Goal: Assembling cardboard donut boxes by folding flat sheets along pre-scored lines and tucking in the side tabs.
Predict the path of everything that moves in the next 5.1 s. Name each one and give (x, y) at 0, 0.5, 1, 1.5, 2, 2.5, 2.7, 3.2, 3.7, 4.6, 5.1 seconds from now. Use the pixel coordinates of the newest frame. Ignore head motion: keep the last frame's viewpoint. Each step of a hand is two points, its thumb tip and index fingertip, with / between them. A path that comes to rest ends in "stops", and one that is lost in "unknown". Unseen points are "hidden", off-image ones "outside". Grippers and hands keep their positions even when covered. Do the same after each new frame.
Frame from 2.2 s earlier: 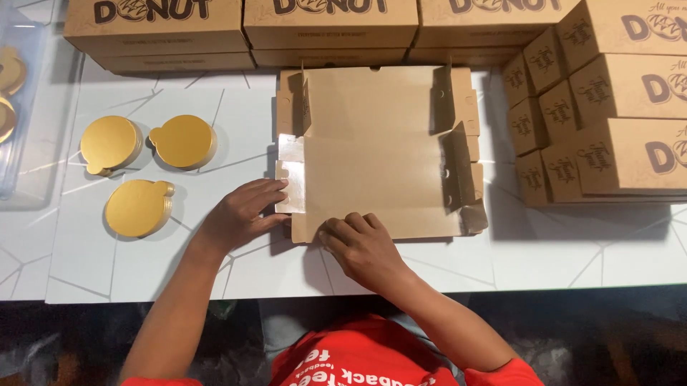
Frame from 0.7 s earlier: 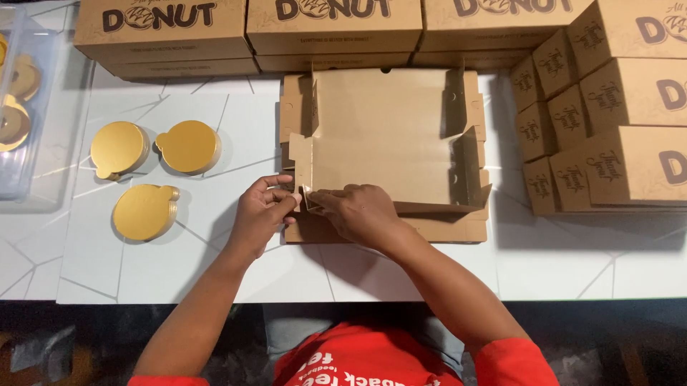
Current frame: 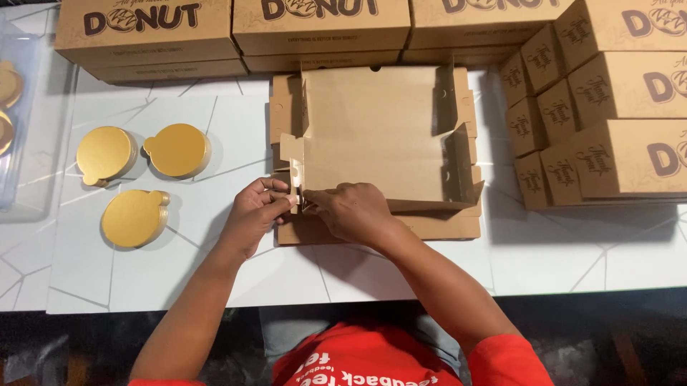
brown cardboard donut box: (376, 142) (376, 141) (376, 142) (379, 143) (358, 147) (352, 147) (353, 146) (358, 147) (363, 149) stops
left hand: (295, 201)/(286, 189) (300, 202)/(292, 193) (304, 200)/(294, 195) (308, 193)/(301, 175) (299, 219)/(298, 215) (333, 228)/(317, 205) (374, 200)/(374, 186) (452, 177)/(455, 166) (468, 163)/(459, 157) (451, 184)/(459, 179) (459, 179)/(464, 176)
right hand: (323, 209)/(313, 198) (325, 210)/(311, 194) (322, 210)/(308, 190) (342, 204)/(330, 207) (375, 215)/(369, 200) (418, 220)/(418, 192) (430, 213)/(430, 197) (445, 216)/(443, 208) (457, 237)/(451, 232) (478, 190)/(491, 175) (479, 181)/(474, 188)

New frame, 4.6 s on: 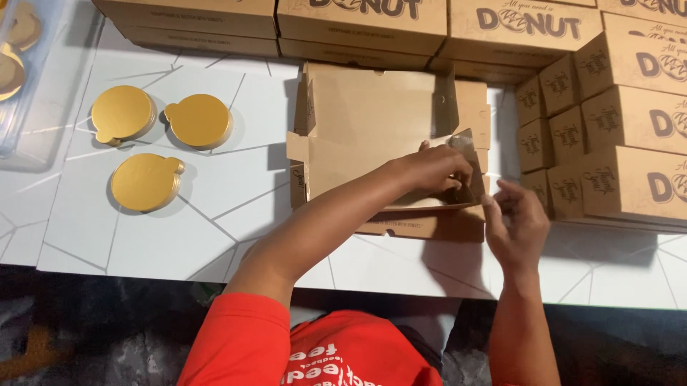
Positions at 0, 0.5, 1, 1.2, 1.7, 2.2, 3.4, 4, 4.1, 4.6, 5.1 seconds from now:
brown cardboard donut box: (378, 143) (380, 144) (384, 144) (385, 144) (385, 143) (386, 140) (388, 143) stops
left hand: (459, 189)/(466, 185) (467, 185)/(471, 184) (469, 195)/(474, 192) (468, 195)/(474, 193) (468, 196)/(464, 188) (413, 179)/(414, 166) (331, 212)/(316, 201) (340, 208)/(320, 201) stops
right hand: (486, 196)/(501, 184) (485, 190)/(480, 196) (486, 199)/(480, 204) (484, 198)/(477, 202) (479, 197)/(480, 207) (478, 201)/(479, 202) (459, 219)/(453, 202) (453, 217)/(455, 210) (457, 215)/(455, 211) (456, 218)/(461, 218) (452, 220)/(459, 211)

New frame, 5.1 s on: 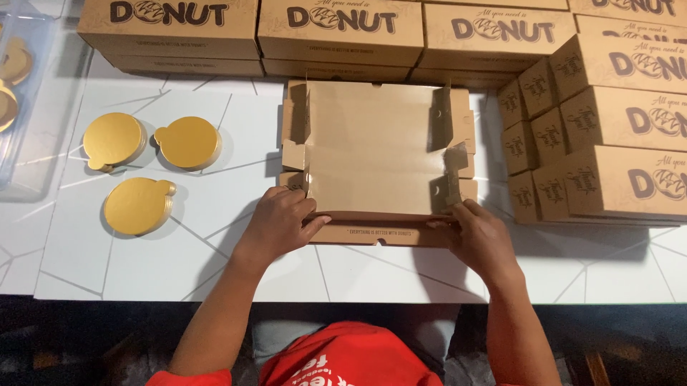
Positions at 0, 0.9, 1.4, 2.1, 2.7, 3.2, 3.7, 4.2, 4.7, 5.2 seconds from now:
brown cardboard donut box: (376, 153) (374, 154) (375, 154) (376, 152) (383, 151) (385, 167) (381, 181) (390, 186) (393, 189) (392, 193)
left hand: (327, 219)/(311, 214) (305, 164)/(281, 150) (315, 164)/(290, 128) (321, 156)/(303, 133) (310, 162)/(299, 143) (309, 168)/(319, 153) (306, 180)/(313, 156) (310, 171)/(293, 201) (310, 181)/(310, 178) (305, 189)/(300, 177)
right hand: (442, 224)/(449, 215) (453, 160)/(478, 145) (447, 176)/(465, 143) (455, 166)/(452, 165) (461, 172)/(464, 143) (461, 175)/(468, 149) (450, 221)/(464, 199) (342, 217)/(337, 196) (303, 192)/(312, 197) (332, 205)/(347, 212)

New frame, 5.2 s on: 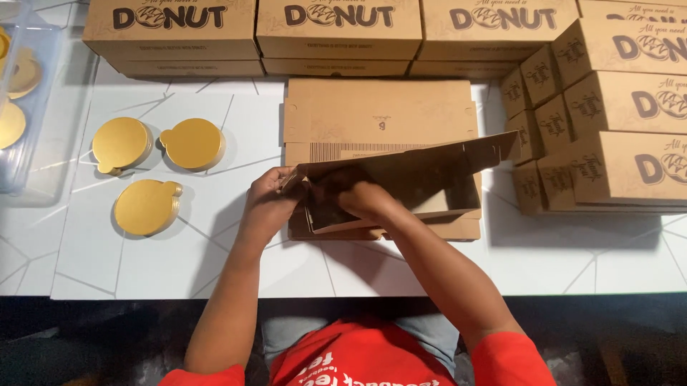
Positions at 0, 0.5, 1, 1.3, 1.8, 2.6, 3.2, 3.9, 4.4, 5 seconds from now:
left hand: (308, 185)/(303, 173) (307, 185)/(293, 171) (309, 187)/(297, 172) (306, 189)/(294, 173) (315, 190)/(309, 188) (322, 225)/(314, 157) (313, 217)/(304, 147) (320, 218)/(304, 147) (324, 208)/(310, 153) (328, 221)/(261, 150)
right hand: (336, 200)/(351, 207) (310, 187)/(334, 194) (334, 205)/(350, 208) (338, 201)/(352, 208) (321, 206)/(312, 187) (349, 216)/(362, 208) (447, 216)/(478, 195) (449, 215)/(461, 140) (457, 218)/(460, 144) (456, 162)/(447, 139)

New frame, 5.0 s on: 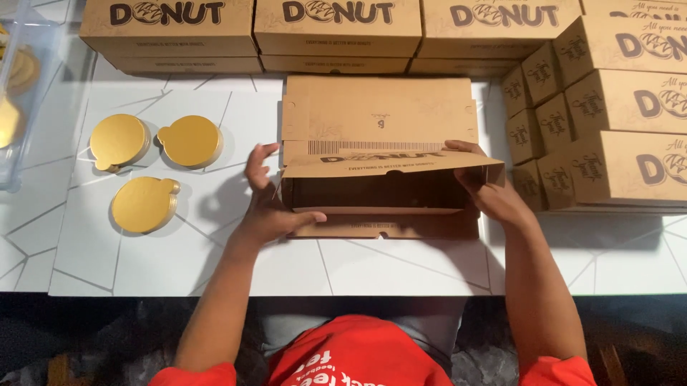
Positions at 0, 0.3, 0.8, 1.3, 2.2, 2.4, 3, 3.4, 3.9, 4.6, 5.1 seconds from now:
brown cardboard donut box: (383, 182) (384, 181) (378, 160) (379, 153) (376, 154) (378, 157) (380, 155) (380, 155) (381, 162) (381, 181) (371, 183)
left hand: (324, 220)/(257, 147) (392, 239)/(388, 235) (431, 209)/(421, 190) (459, 163)/(436, 161) (436, 165)/(431, 176) (441, 162)/(436, 167) (440, 165)/(435, 170) (443, 169)/(437, 174) (442, 177)/(434, 179) (355, 219)/(337, 196) (338, 182)/(318, 168)
right hand: (454, 161)/(446, 138) (448, 165)/(446, 138) (483, 162)/(468, 175) (462, 155)/(463, 164) (458, 166)/(462, 173) (459, 167)/(458, 170) (462, 169)/(461, 167) (460, 172)/(462, 168) (459, 180)/(458, 159) (459, 172)/(453, 158) (441, 227)/(450, 147)

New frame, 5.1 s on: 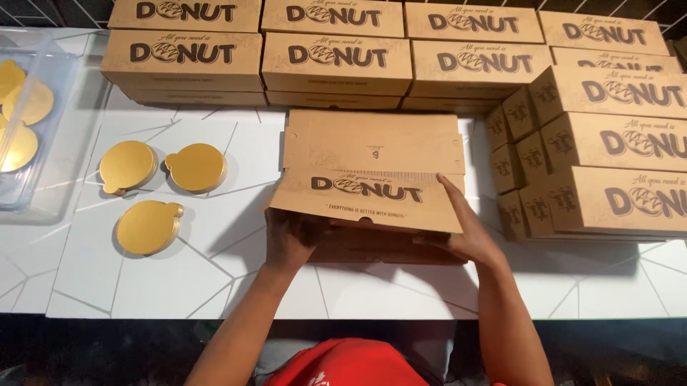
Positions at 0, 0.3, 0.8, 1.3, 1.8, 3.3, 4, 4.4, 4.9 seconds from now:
left hand: (336, 207)/(318, 193) (327, 217)/(319, 204) (309, 209)/(295, 227) (295, 212)/(271, 173) (295, 212)/(291, 168) (266, 232)/(293, 189) (341, 237)/(347, 191) (346, 238)/(348, 191) (305, 232)/(318, 202)
right hand: (432, 250)/(440, 175) (429, 227)/(442, 167) (433, 222)/(440, 168) (456, 228)/(449, 176) (456, 224)/(443, 175) (463, 283)/(437, 203) (354, 236)/(358, 197) (414, 239)/(420, 207) (432, 244)/(429, 216)

